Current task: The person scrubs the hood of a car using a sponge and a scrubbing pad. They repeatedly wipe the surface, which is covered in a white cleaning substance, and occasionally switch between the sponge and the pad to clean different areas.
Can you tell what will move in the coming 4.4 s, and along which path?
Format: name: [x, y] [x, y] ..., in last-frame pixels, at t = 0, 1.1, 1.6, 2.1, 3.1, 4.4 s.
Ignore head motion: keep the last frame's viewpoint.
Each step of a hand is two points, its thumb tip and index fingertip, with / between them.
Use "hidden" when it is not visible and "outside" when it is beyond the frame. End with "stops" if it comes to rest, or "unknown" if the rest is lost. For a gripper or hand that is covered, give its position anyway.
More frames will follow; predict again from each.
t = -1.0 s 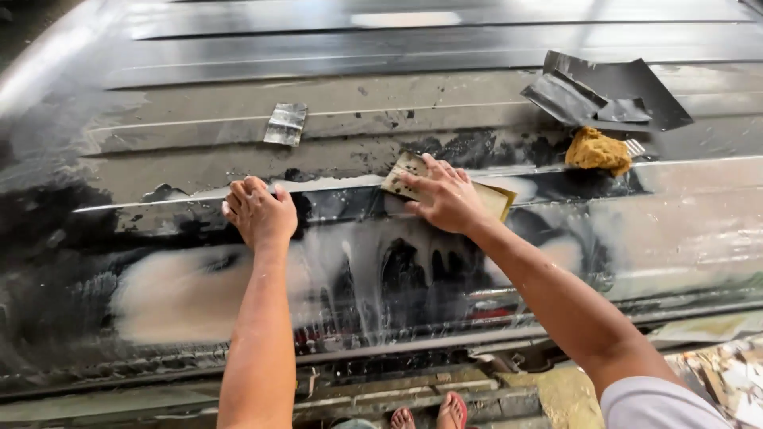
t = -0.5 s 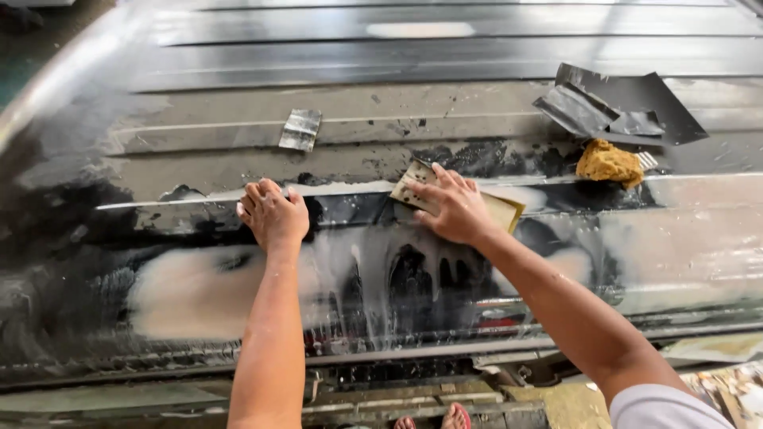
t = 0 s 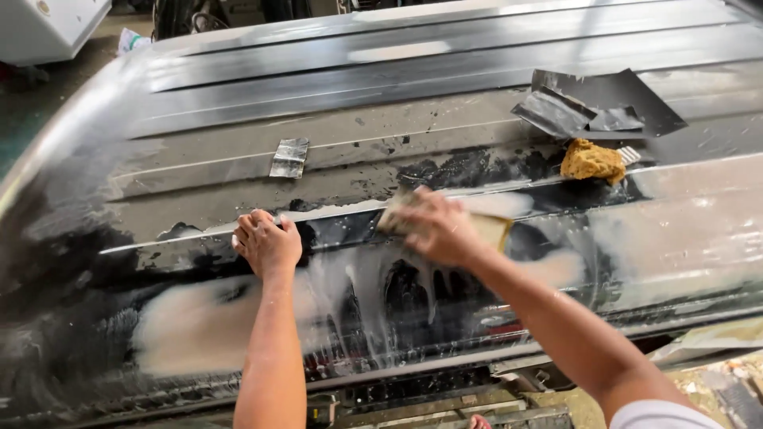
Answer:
beige rectangular scrubbing pad: [446, 223] [510, 217] [512, 219] [473, 222] [418, 235] [548, 211]
right hand: [402, 250]/[388, 217] [464, 229]/[450, 198] [471, 233]/[456, 202] [442, 243]/[425, 212] [390, 262]/[370, 230] [497, 231]/[487, 198]

